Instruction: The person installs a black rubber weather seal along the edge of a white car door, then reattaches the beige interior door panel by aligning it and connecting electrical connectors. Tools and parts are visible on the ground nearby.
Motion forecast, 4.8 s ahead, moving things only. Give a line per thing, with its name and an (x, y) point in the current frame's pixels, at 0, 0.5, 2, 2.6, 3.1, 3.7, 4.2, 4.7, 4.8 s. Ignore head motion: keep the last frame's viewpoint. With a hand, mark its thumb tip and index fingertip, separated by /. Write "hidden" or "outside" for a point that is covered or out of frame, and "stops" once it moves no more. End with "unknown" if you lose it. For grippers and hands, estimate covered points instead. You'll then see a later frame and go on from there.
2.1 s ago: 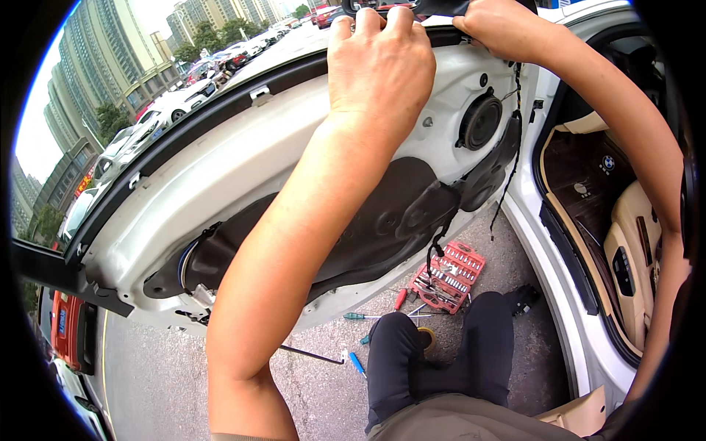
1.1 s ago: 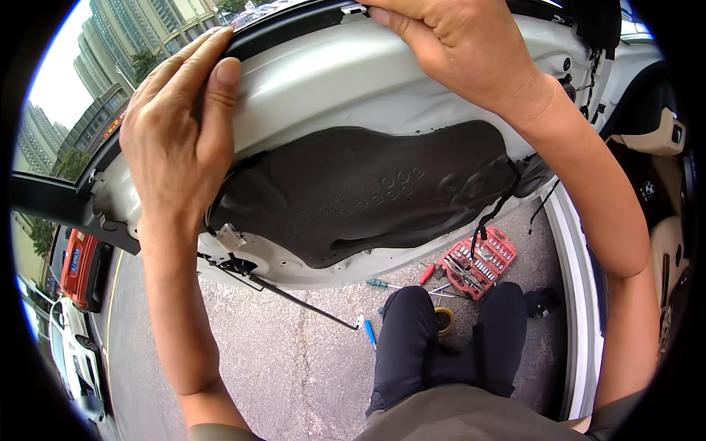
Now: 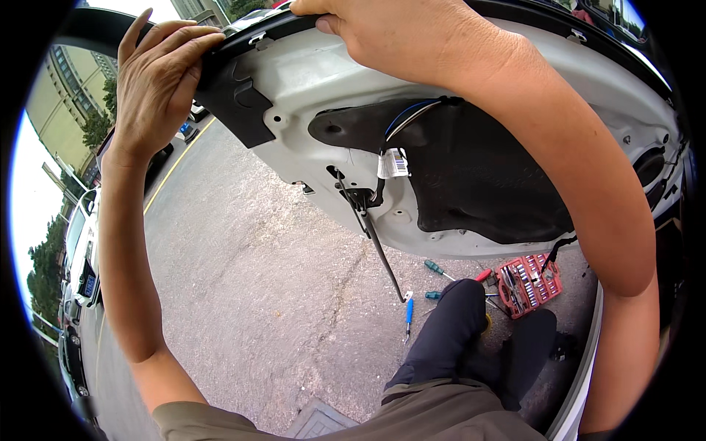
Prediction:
black rubber weather seal: (491, 11) outside outside outside outside outside (374, 26) (488, 18) (488, 18)
left hand: (179, 58)/(211, 31) (220, 86)/(230, 41) (331, 64)/(315, 16) (278, 79)/(168, 77) (291, 83)/(180, 81) stops
right hand: (325, 32)/(319, 30) (333, 39)/(330, 43) outside outside outside (233, 19)/(260, 17) (244, 48)/(248, 43) outside outside

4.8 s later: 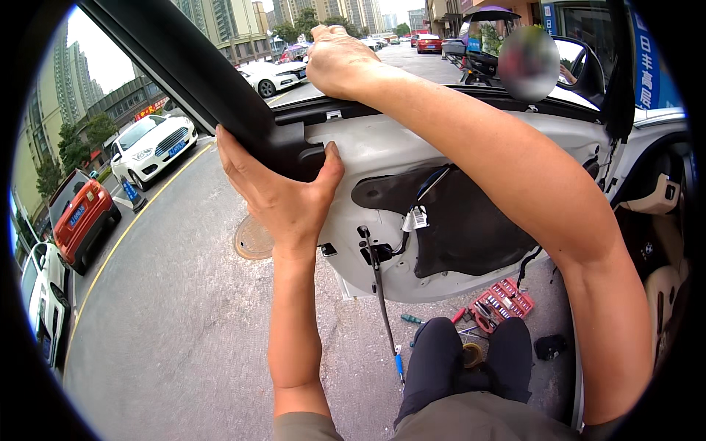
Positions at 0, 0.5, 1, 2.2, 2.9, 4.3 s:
black rubber weather seal: (463, 97) (463, 97) (463, 97) (517, 85) (489, 98) (527, 93)
left hand: (333, 150)/(227, 127) (286, 145)/(208, 137) (269, 138)/(194, 132) (365, 72)/(344, 63) (395, 80)/(353, 90) (370, 72)/(338, 109)
right hand: (319, 64)/(323, 43) (553, 90)/(545, 104) (542, 76)/(534, 65) (590, 132)/(586, 112) (579, 95)/(571, 84) (513, 82)/(515, 111)

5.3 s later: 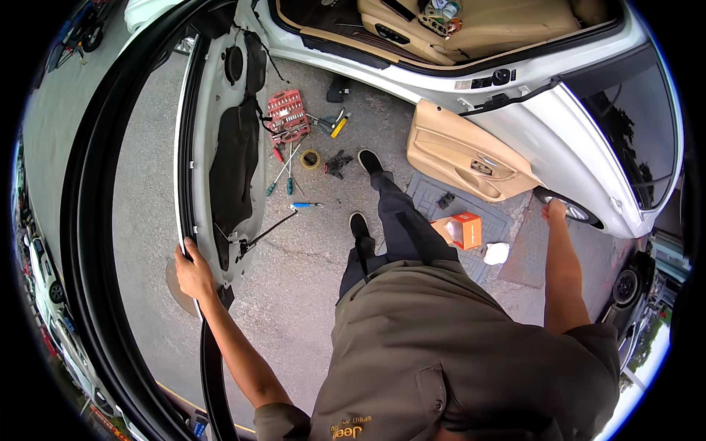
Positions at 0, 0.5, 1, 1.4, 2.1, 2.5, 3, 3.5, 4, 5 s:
beige interior door panel: (466, 154) (466, 154) (470, 152) (463, 157) (453, 192) (424, 207) (379, 214) (366, 178) (363, 134) (366, 138)
black wiring harness with connectors: (264, 118) (264, 118) (264, 118) (264, 118) (264, 118) (264, 118) (264, 118) (264, 118) (264, 118) (271, 104)
left hand: (187, 239)/(181, 246) (182, 230)/(174, 239) (225, 259)/(205, 254) (359, 291)/(352, 286) (423, 220)/(416, 214) (435, 244)/(428, 230) (400, 243)/(393, 236) (397, 212)/(388, 205) (311, 139)/(317, 141) (292, 121)/(296, 121)
right hand: (549, 201)/(545, 204) (520, 262)/(526, 256) (504, 173)/(511, 154) (487, 165)/(491, 146) (463, 215)/(466, 209) (442, 235)/(441, 234) (406, 212)/(407, 208) (391, 179)/(386, 173) (409, 163)/(395, 148) (413, 153)/(408, 145)

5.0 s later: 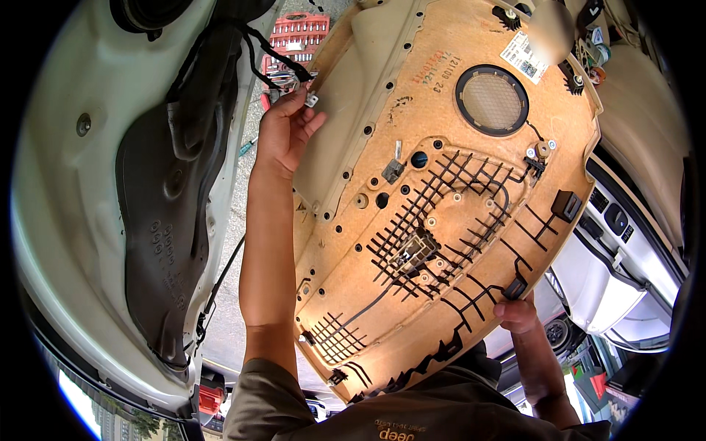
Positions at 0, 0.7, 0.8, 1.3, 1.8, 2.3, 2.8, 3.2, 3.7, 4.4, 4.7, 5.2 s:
beige interior door panel: (430, 198) (444, 200) (446, 203) (451, 206) (446, 208) (446, 212) (448, 215) (451, 212) (470, 230) (494, 231) (487, 224) (429, 223)
black wiring harness with connectors: (265, 50) (325, 88) (315, 88) (307, 98) (303, 104) (290, 113) (292, 116) (306, 96) (315, 107) (338, 126) stops
left hand: (300, 92)/(307, 90) (387, 170)/(386, 159) (387, 172)/(381, 163) (377, 172)/(385, 164) (380, 179)/(385, 169) (373, 178)/(381, 162) (383, 176)/(385, 163) (392, 184)/(398, 171) (394, 183)/(395, 176) (424, 314)/(393, 268) (431, 362)/(405, 355) (437, 386)/(418, 390)
right hand: (497, 311)/(489, 262) (487, 312)/(485, 251) (485, 313)/(485, 250) (489, 315)/(485, 258) (489, 313)/(483, 264) (488, 315)/(485, 257) (487, 316)/(486, 256) (491, 320)/(485, 262) (487, 322)/(487, 258) (487, 315)/(484, 262) (475, 341)/(484, 263) (406, 184)/(397, 177)

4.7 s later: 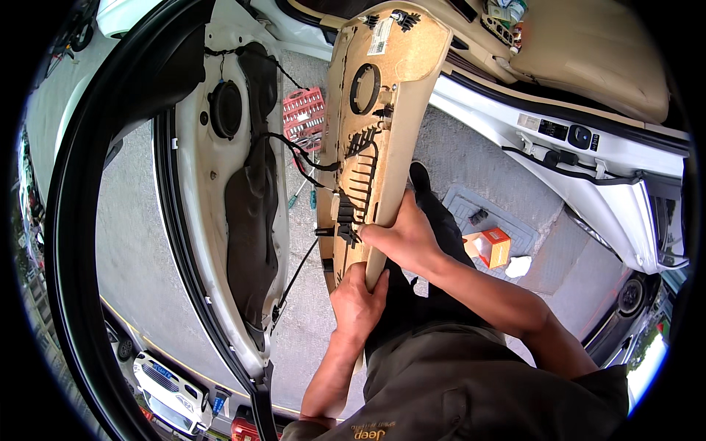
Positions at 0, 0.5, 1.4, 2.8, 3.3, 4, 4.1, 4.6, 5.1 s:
beige interior door panel: (370, 171) (367, 188) (370, 195) (359, 205) (364, 192) (378, 190) (382, 192) (388, 203) (383, 200)
left hand: (388, 275)/(367, 270) (383, 284)/(367, 284) (391, 271)/(375, 273) (406, 258)/(394, 256) (369, 239)/(380, 251) (318, 208)/(322, 206) (322, 207)/(325, 205) (330, 208)/(338, 212) (342, 226)/(342, 218)
right hand: (362, 225)/(381, 193) (367, 174)/(366, 173) (373, 168)/(373, 160) (412, 163)/(398, 172) (403, 210)/(403, 182) (421, 229)/(417, 200) (428, 231)/(425, 202) (444, 237)/(445, 203) (436, 235)/(437, 205)

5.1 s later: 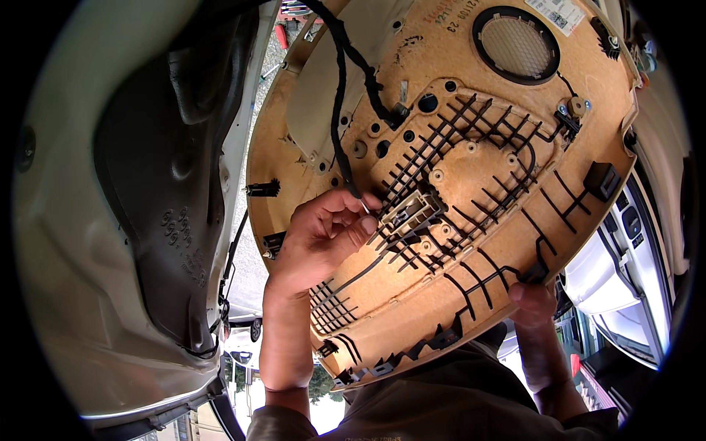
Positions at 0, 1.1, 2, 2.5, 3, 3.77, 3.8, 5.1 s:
beige interior door panel: (436, 176) (433, 180) (438, 182) (459, 169) (477, 130) (481, 145) (481, 147) (436, 196)
black wiring harness with connectors: (343, 44) (332, 50) (322, 55) (335, 44) (339, 59) (321, 63) (320, 63) (321, 57)
left hand: (375, 227)/(372, 204) (389, 215)/(389, 208) (374, 246)/(370, 228) (326, 235)/(332, 204) (353, 231)/(344, 209) (343, 224)/(323, 188) (343, 224)/(321, 188) (223, 214)/(234, 201)
right hand: (508, 293)/(513, 233) (522, 306)/(520, 247) (507, 307)/(508, 243) (499, 293)/(497, 231) (486, 293)/(497, 209) (485, 292)/(505, 203) (485, 292)/(506, 202) (500, 271)/(508, 208)

